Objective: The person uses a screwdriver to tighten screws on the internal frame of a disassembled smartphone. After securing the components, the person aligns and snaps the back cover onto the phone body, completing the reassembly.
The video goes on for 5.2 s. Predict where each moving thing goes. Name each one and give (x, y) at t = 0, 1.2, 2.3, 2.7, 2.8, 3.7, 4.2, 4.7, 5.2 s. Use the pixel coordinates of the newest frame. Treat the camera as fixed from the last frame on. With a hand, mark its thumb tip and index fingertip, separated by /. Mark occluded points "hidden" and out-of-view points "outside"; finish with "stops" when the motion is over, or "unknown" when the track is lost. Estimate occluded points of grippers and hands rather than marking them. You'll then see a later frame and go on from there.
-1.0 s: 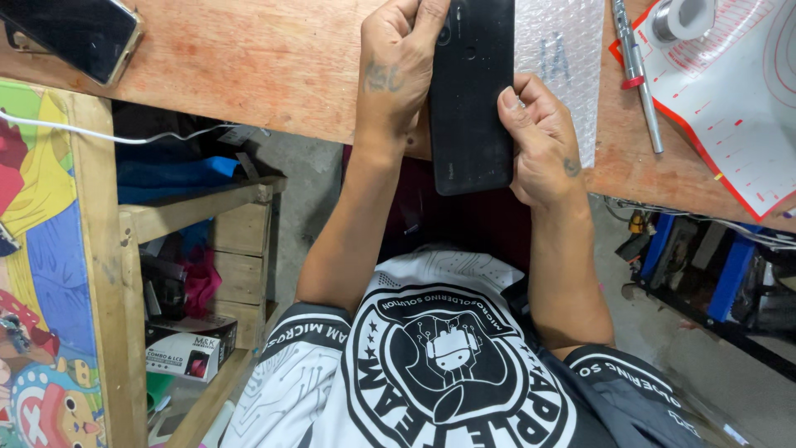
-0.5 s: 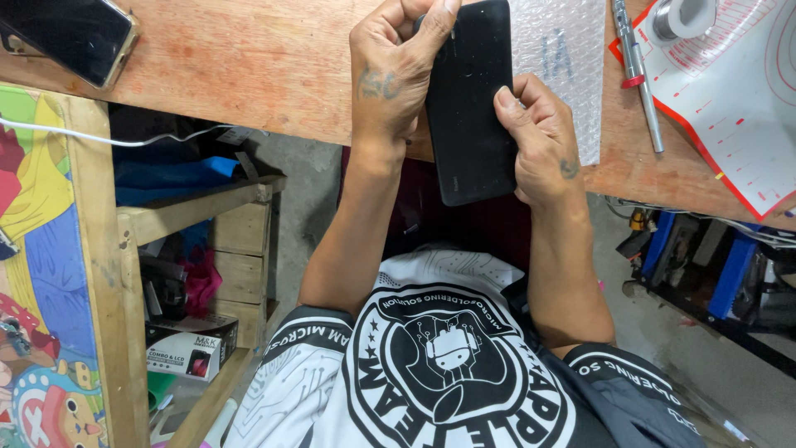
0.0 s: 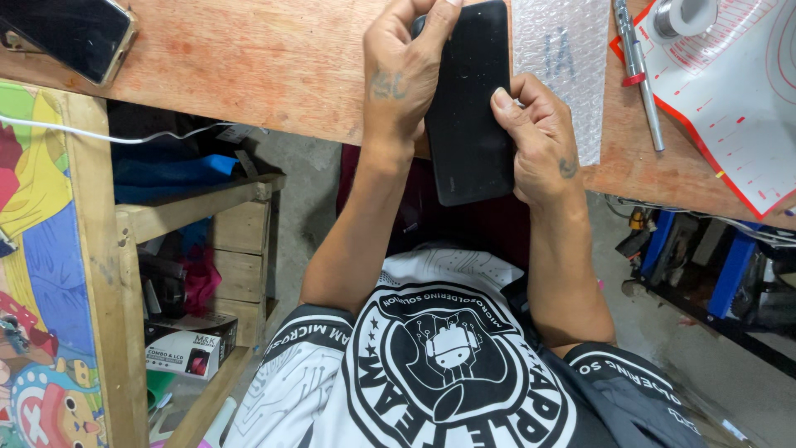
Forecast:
black smartphone: (469, 102) (466, 107) (466, 108) (487, 98) (490, 99) (519, 74) (515, 80) (500, 50) (498, 47)
left hand: outside/(464, 22) (466, 10)/(476, 29) (474, 11)/(474, 25) outside/(452, 29) (425, 6)/(450, 42) (477, 84)/(502, 103) (464, 97)/(492, 118) (457, 123)/(482, 97) (448, 113)/(474, 92)
right hand: (497, 95)/(491, 108) (493, 6)/(489, 30) (498, 56)/(485, 75) (531, 35)/(518, 65) (537, 32)/(524, 64) (582, 6)/(545, 47) (533, 28)/(531, 5) (533, 75)/(517, 60) (513, 138)/(505, 114)

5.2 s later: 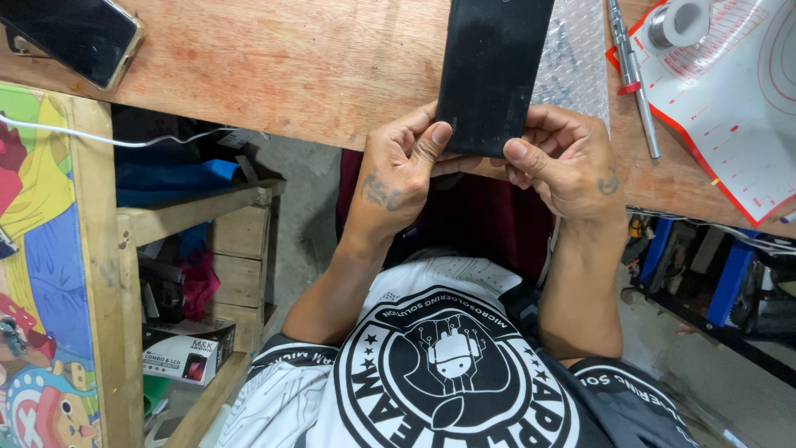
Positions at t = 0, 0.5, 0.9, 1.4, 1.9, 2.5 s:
black smartphone: (496, 56) (502, 67) (474, 85) (464, 98) (468, 102) (472, 123)
left hand: (448, 119)/(472, 99) (444, 131)/(474, 117) (468, 106)/(465, 83) (472, 97)/(480, 81) (445, 98)/(483, 106) (448, 107)/(514, 122)
right hand: (511, 145)/(503, 121) (536, 105)/(523, 101) (504, 129)/(500, 127) (476, 162)/(482, 137) (474, 153)/(476, 127) (537, 27)/(502, 8)

